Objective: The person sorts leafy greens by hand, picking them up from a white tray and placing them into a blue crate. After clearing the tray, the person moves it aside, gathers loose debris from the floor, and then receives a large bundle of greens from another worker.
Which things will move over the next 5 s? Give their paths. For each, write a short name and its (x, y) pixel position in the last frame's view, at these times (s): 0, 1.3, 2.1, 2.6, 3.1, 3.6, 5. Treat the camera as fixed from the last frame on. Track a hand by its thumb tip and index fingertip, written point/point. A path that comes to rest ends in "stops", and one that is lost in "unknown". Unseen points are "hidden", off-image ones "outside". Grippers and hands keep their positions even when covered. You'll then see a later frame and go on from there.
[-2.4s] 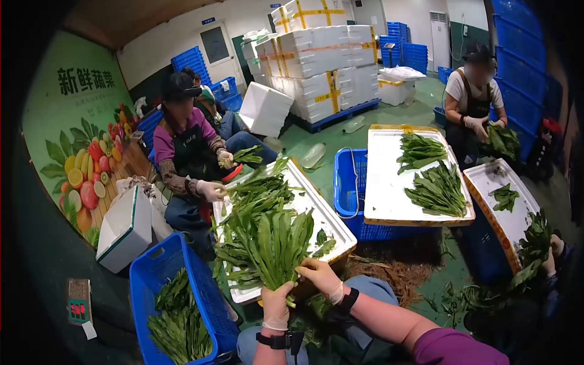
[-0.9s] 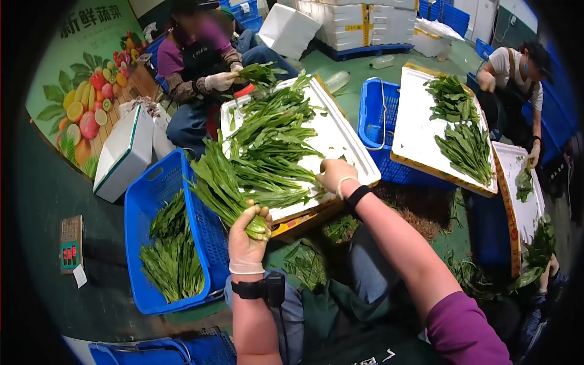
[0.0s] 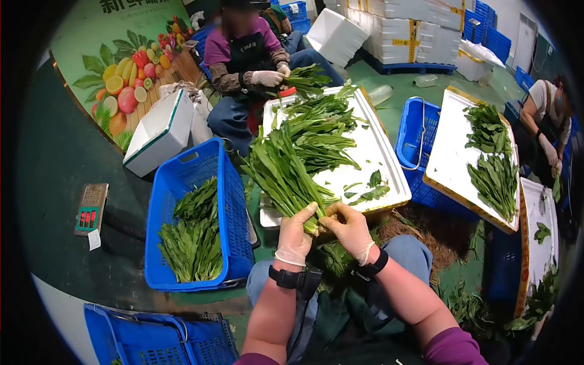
bunch of long leafy greens: (285, 178) (297, 179) (242, 195) (278, 182) (248, 191) (283, 181) (254, 186)
left hand: (313, 206)/(309, 197) (319, 210)/(314, 203) (272, 211)/(278, 208) (305, 205)/(300, 197) (278, 210)/(281, 209) (306, 205)/(308, 201) (288, 205)/(288, 204)
right hand: (322, 220)/(327, 215) (328, 213)/(327, 211) (326, 186)/(330, 185) (314, 223)/(314, 219) (329, 189)/(330, 185) (318, 198)/(316, 196) (329, 190)/(323, 188)

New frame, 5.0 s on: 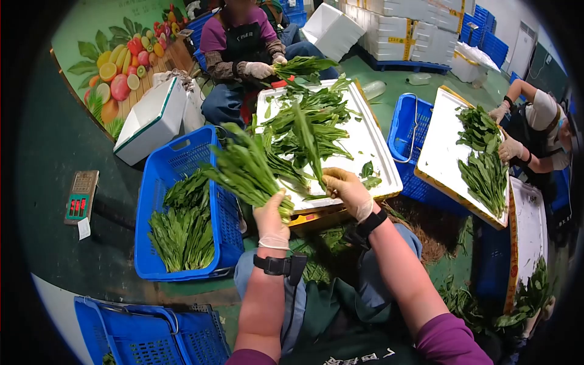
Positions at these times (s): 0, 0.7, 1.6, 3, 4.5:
bunch of long leafy greens: (248, 172) (283, 162) (263, 176) (300, 166) (258, 240)
left hand: (282, 191)/(282, 190) (308, 194)/(302, 183) (281, 190)/(285, 188) (321, 204)/(318, 193) (253, 232)/(257, 227)
right hand: (323, 177)/(318, 175) (315, 196)/(311, 197) (306, 198)/(305, 192) (323, 193)/(321, 192) (286, 215)/(262, 230)

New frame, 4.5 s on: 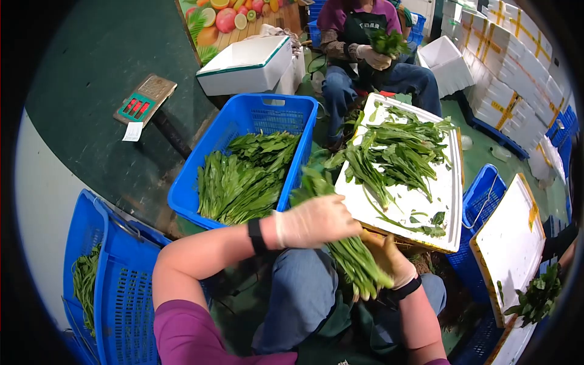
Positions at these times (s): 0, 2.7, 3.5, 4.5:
left hand: (340, 232)/(347, 229) (384, 186)/(382, 189) (485, 206)/(480, 210) (410, 108)/(406, 116)
right hand: (387, 233)/(349, 234) (422, 241)/(415, 233) (539, 292)/(543, 287) (548, 266)/(532, 251)

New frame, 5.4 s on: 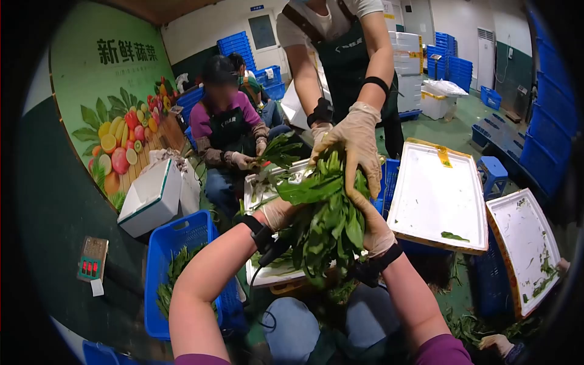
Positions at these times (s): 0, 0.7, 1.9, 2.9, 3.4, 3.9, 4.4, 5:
large bundle of dark leafy greens: (328, 208) (151, 290) (191, 259) stops
small bunch of leafy greens: (282, 254) (282, 254) hidden hidden hidden (281, 256) (285, 228) (252, 260)
left hand: (314, 191)/(327, 178) (155, 281)/(165, 270) (160, 243)/(158, 241) (293, 289)/(293, 276) (299, 301)/(305, 282) (300, 290)/(301, 283) (289, 268)/(295, 266) (265, 268)/(269, 264)
right hand: (352, 194)/(336, 190) (172, 277)/(168, 278) (174, 213)/(174, 210) (433, 281)/(420, 268) (353, 306)/(346, 297) (313, 253)/(313, 252) (298, 253)/(306, 247) (307, 298)/(303, 294)

